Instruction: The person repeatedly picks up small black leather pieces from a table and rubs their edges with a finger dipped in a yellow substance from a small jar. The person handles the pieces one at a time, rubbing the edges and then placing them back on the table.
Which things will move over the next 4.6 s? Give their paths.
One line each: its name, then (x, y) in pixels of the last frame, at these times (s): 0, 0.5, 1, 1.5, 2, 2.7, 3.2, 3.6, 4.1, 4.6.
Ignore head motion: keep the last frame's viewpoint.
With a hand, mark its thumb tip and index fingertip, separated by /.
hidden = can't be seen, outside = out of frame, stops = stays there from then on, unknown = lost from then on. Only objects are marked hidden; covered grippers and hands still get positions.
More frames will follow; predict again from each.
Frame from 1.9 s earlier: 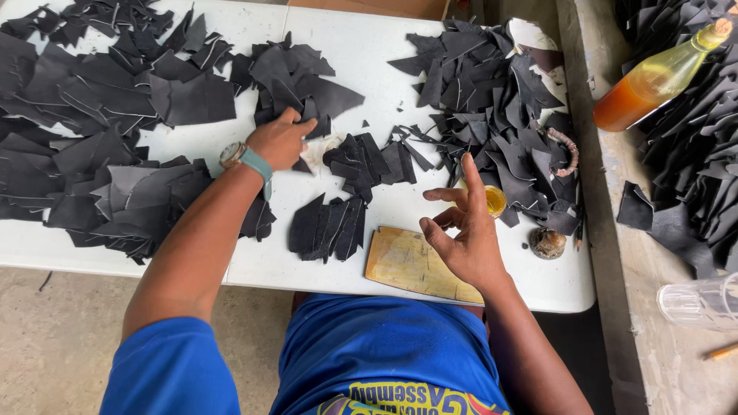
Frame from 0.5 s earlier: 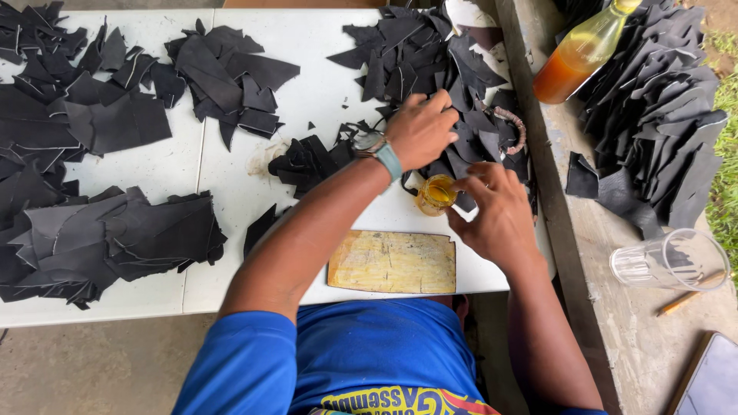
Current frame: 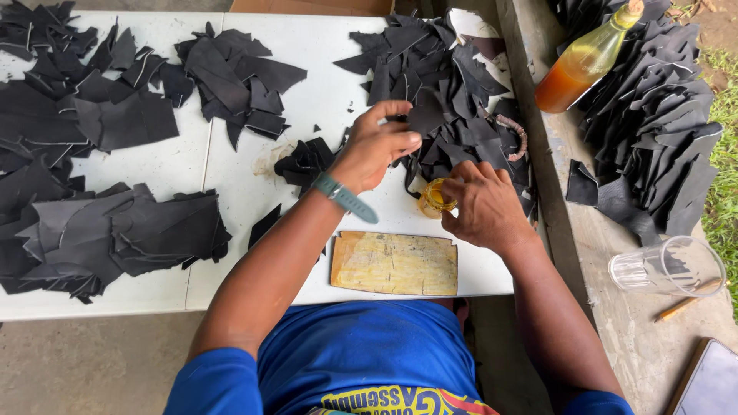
pointed black leather piece: (426, 112) (355, 169) (358, 191) (367, 197) (380, 212) (394, 223) (390, 220) (389, 216) (388, 215) (383, 199)
left hand: (415, 138)/(411, 118) (364, 187)/(352, 138) (359, 185)/(338, 168) (356, 188)/(344, 172) (376, 214)/(381, 195) (386, 222)/(399, 190) (381, 217)/(394, 188) (381, 214)/(391, 185) (378, 212)/(389, 184) (384, 218)/(387, 175)
right hand: (447, 214)/(445, 193) (442, 218)/(443, 202) (443, 210)/(453, 190) (421, 223)/(431, 197) (462, 248)/(461, 203) (436, 252)/(426, 203) (431, 255)/(426, 205) (404, 290)/(390, 241) (403, 286)/(394, 237) (440, 291)/(403, 214)

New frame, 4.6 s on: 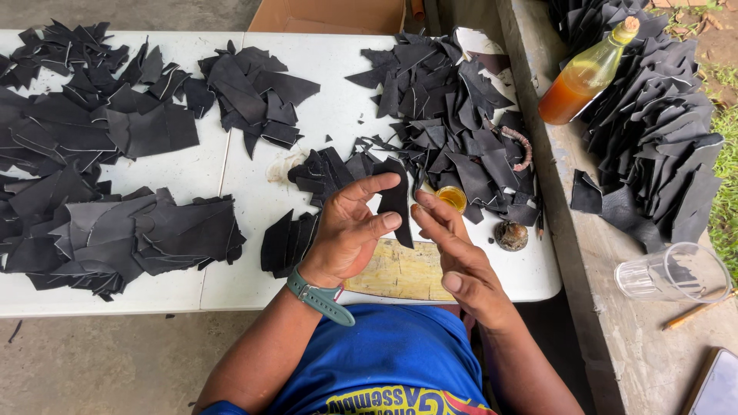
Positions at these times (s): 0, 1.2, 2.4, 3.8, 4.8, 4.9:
pointed black leather piece: (395, 202) (397, 204) (364, 200) (362, 225) (339, 221) (338, 221)
left hand: (396, 220)/(399, 179) (391, 237)/(403, 181) (362, 217)/(361, 180) (346, 228)/(358, 198) (317, 211)/(337, 192) (316, 207)/(336, 189)
right hand: (450, 286)/(414, 215) (414, 257)/(415, 207) (436, 263)/(429, 228) (427, 259)/(434, 214) (422, 256)/(428, 216) (423, 255)/(427, 216)

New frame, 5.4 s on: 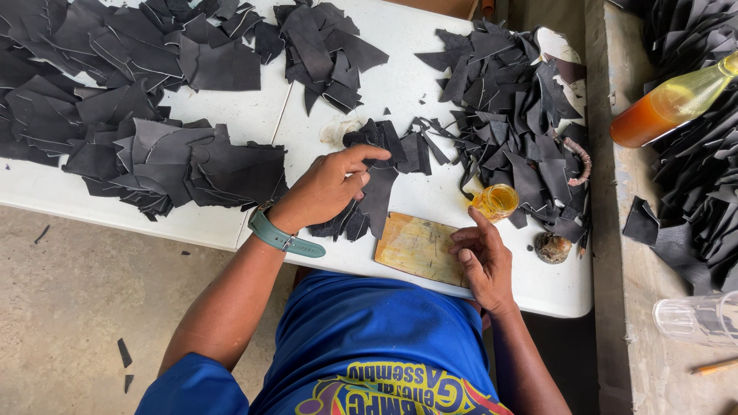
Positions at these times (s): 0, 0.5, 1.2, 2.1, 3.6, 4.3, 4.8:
pointed black leather piece: (377, 198) (365, 214) (365, 214) (365, 214) hidden hidden hidden
small black leather scrap: hidden hidden (393, 102) (340, 150) (342, 161) stops
notched black leather piece: hidden hidden hidden hidden hidden (500, 128) (475, 155)
left hand: (366, 177)/(384, 154) (332, 100)/(322, 96) (386, 98)/(379, 93) (325, 162)/(323, 154) (511, 190)/(515, 171) (486, 136)/(473, 129) (461, 165)/(459, 141)
right hand: (458, 249)/(471, 210) (459, 252)/(471, 212) (456, 256)/(469, 212) (424, 166)/(451, 117) (502, 226)/(515, 208) (493, 225)/(499, 201) (494, 225)/(499, 199)

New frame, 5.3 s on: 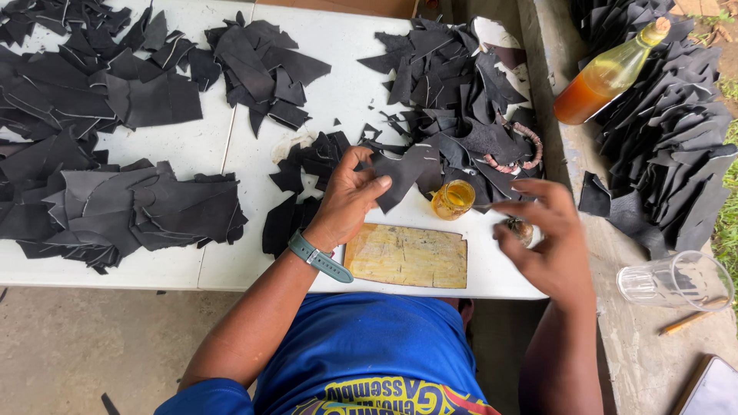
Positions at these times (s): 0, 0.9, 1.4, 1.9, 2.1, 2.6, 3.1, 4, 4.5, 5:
notched black leather piece: (400, 173) (423, 187) (420, 187) (415, 187) (415, 187) (410, 183) (409, 177) (400, 166) (396, 157) (396, 154)
left hand: (386, 182)/(377, 166) (403, 215)/(413, 171) (397, 214)/(409, 173) (393, 213)/(407, 174) (394, 211)/(406, 172) (389, 205)/(399, 172) (389, 203)/(399, 171) (383, 202)/(389, 168) (389, 197)/(387, 153) (384, 196)/(384, 158)
right hand: (496, 234)/(498, 207) (472, 234)/(474, 187) (456, 228)/(459, 180) (439, 236)/(437, 192) (443, 234)/(443, 188) (456, 214)/(493, 143) (425, 233)/(433, 182) (425, 274)/(419, 212) (407, 281)/(399, 209) (410, 256)/(401, 227)

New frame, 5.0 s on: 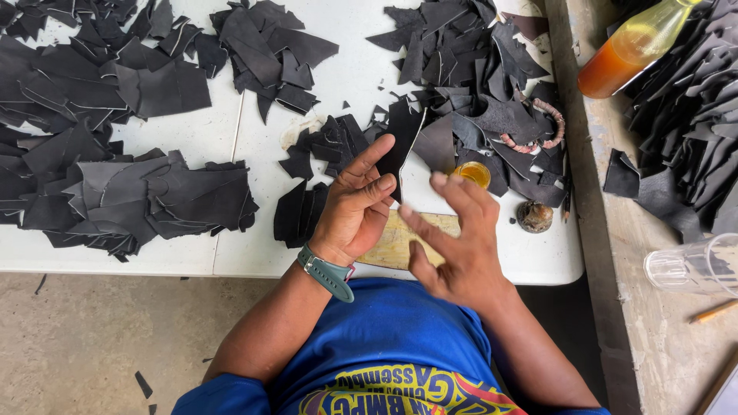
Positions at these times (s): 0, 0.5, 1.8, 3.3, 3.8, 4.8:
notched black leather piece: (401, 138) (403, 163) (406, 172) (417, 207) (337, 167) (288, 148)
left hand: (389, 182)/(389, 142) (388, 190)/(391, 160) (383, 194)/(393, 168) (414, 216)/(410, 169) (356, 178)/(354, 167) (386, 145)/(382, 121)
right hand: (416, 244)/(406, 214) (425, 235)/(409, 208) (441, 217)/(436, 176) (421, 207)/(462, 131) (462, 219)/(527, 133) (492, 205)/(508, 168)

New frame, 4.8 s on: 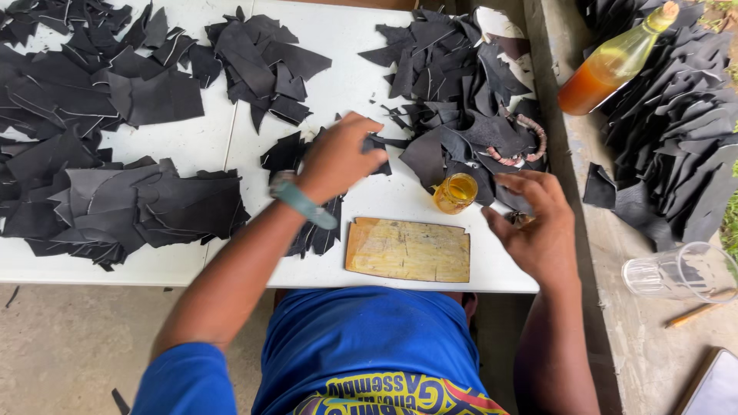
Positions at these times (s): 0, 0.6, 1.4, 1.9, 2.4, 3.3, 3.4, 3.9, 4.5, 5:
tapered black leather piece: (423, 157) (403, 188) (409, 192) (413, 209) (410, 211) (410, 196) (410, 192) (406, 185) (406, 199) (406, 218)
left hand: (381, 155)/(377, 131) (390, 177)/(391, 151) (399, 202)/(407, 177) (403, 219)/(417, 183) (401, 220)/(416, 183) (395, 215)/(407, 171) (398, 215)/(410, 167) (394, 210)/(408, 164) (391, 219)/(407, 173) (392, 236)/(406, 193)
right hand: (485, 214)/(499, 179) (452, 219)/(457, 194) (500, 237)/(500, 193) (471, 250)/(451, 182) (460, 235)/(450, 192) (423, 263)/(419, 209) (422, 260)/(416, 212) (419, 265)/(413, 230) (413, 257)/(414, 215) (427, 229)/(435, 174)

